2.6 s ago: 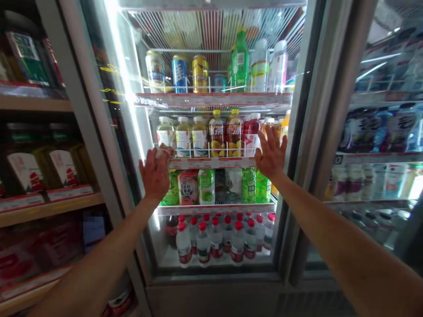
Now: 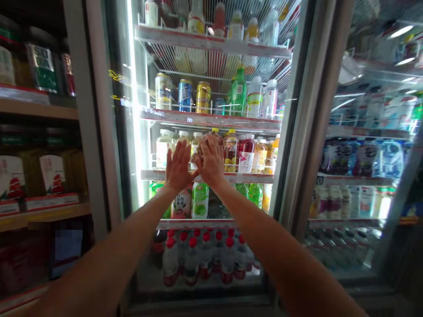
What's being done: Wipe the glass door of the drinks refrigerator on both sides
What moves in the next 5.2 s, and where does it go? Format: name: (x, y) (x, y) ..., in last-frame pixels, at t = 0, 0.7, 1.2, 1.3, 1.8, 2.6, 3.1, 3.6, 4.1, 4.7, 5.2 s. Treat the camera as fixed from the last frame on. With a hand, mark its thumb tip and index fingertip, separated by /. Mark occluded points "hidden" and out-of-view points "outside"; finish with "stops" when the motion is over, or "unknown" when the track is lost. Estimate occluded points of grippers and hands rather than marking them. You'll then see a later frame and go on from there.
small beige wiping cloth: (210, 144) (225, 173) (228, 178) (258, 174) (264, 179) (230, 186) (237, 185) (257, 180) (272, 194) (224, 185) (229, 186)
left hand: (200, 165)/(192, 144) (201, 173)/(192, 153) (199, 174)/(191, 156) (199, 174)/(191, 156) (199, 175)/(191, 156) (198, 175)/(192, 156) (198, 175)/(192, 157) (198, 175)/(193, 157) (198, 175)/(193, 157) (196, 179)/(193, 162) (198, 180)/(194, 164)
right hand: (196, 153)/(197, 138) (225, 183)/(219, 172) (226, 189)/(220, 180) (246, 183)/(244, 173) (248, 187)/(247, 176) (230, 196)/(224, 186) (235, 194)/(230, 184) (242, 193)/(241, 178) (257, 200)/(263, 187) (230, 193)/(221, 181) (229, 194)/(223, 182)

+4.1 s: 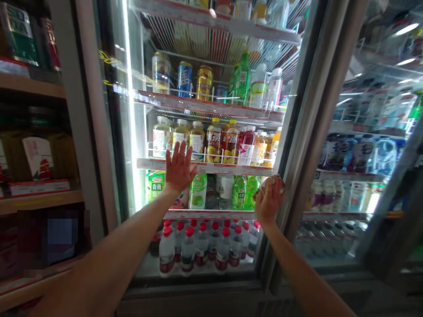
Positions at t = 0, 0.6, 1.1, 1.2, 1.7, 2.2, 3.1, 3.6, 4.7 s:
small beige wiping cloth: (271, 187) (223, 176) (229, 177) (255, 156) (263, 147) (266, 153) (262, 178) (248, 176) (225, 190)
left hand: (197, 166)/(192, 147) (195, 170)/(192, 152) (197, 171)/(193, 154) (197, 171)/(193, 154) (195, 171)/(191, 153) (195, 170)/(191, 153) (194, 174)/(191, 157) stops
right hand: (255, 192)/(262, 179) (229, 184)/(221, 172) (228, 185)/(222, 173) (240, 169)/(245, 153) (248, 158)/(253, 141) (255, 161)/(260, 146) (245, 186)/(247, 172) (236, 188)/(236, 174) (228, 200)/(221, 189)

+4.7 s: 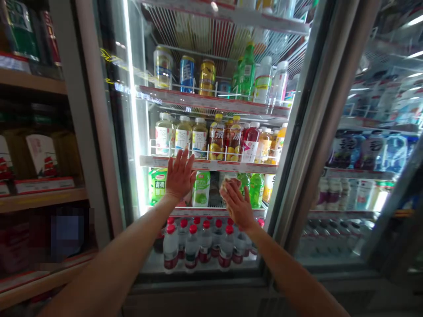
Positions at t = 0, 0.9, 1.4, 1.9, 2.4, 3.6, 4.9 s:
small beige wiping cloth: (229, 188) (222, 152) (207, 146) (201, 152) (199, 187) (231, 187) (220, 178)
left hand: (197, 171)/(195, 154) (192, 172)/(194, 157) (167, 159)/(163, 142) (168, 161)/(163, 143) (171, 189)/(166, 171) (174, 203)/(168, 182) (174, 205)/(168, 185)
right hand: (233, 198)/(226, 186) (230, 162)/(220, 150) (210, 157)/(198, 146) (203, 165)/(188, 155) (206, 195)/(192, 189) (231, 199)/(224, 186) (218, 195)/(211, 183)

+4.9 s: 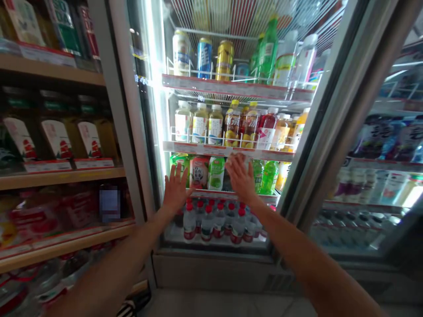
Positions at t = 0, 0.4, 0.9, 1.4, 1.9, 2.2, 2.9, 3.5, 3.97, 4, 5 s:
small beige wiping cloth: (235, 163) (213, 157) (187, 171) (166, 180) (205, 186) (227, 183) (270, 156) (289, 176) (272, 153) (264, 155) (241, 119)
left hand: (193, 186)/(187, 168) (175, 190)/(171, 174) (161, 193)/(157, 177) (154, 191)/(149, 174) (168, 189)/(165, 172) (193, 188)/(191, 171) (216, 183)/(217, 164) (214, 182)/(214, 163) (202, 162)/(194, 144) (201, 162)/(194, 144) (184, 153)/(176, 135)
right hand: (233, 178)/(226, 167) (214, 174)/(204, 165) (188, 183)/(177, 178) (168, 188)/(159, 185) (208, 192)/(197, 187) (230, 190)/(218, 183) (262, 172)/(259, 161) (278, 180)/(280, 167) (266, 163)/(261, 150) (265, 161)/(259, 149) (234, 135)/(226, 122)

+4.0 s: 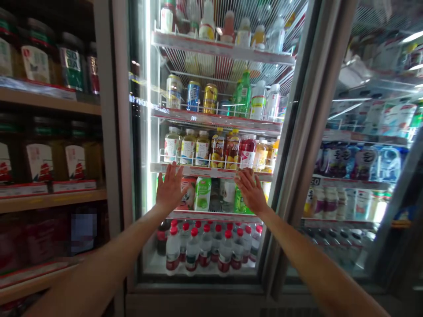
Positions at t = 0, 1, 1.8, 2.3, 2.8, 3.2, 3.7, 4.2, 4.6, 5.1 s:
small beige wiping cloth: (245, 177) (223, 146) (181, 153) (177, 150) (214, 139) (235, 143) (244, 161) (250, 169) (241, 169) (226, 160)
left hand: (187, 184)/(181, 167) (171, 175)/(164, 158) (158, 172)/(153, 155) (155, 170)/(150, 154) (180, 169)/(178, 149) (193, 172)/(191, 152) (202, 177)/(200, 155) (203, 178)/(201, 155) (202, 181)/(201, 158) (188, 190)/(191, 169)
right hand: (247, 183)/(241, 172) (218, 159)/(210, 148) (185, 161)/(173, 154) (180, 162)/(168, 156) (211, 156)/(202, 144) (229, 158)/(221, 148) (245, 168)/(236, 158) (254, 173)/(244, 165) (248, 174)/(235, 166) (227, 172)/(216, 164)

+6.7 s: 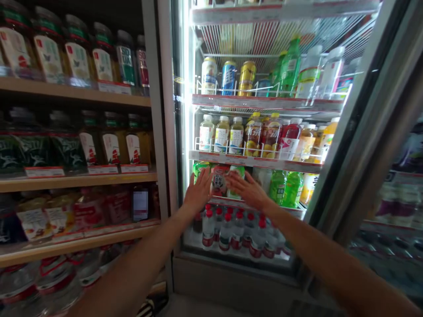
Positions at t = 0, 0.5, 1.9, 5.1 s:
small beige wiping cloth: (233, 180) (261, 153) (304, 174) hidden
left hand: (212, 193)/(214, 173) (220, 190)/(220, 169) (269, 161)/(273, 143) unknown
right hand: (237, 188)/(226, 183) (254, 171)/(246, 160) (302, 177)/(296, 166) unknown

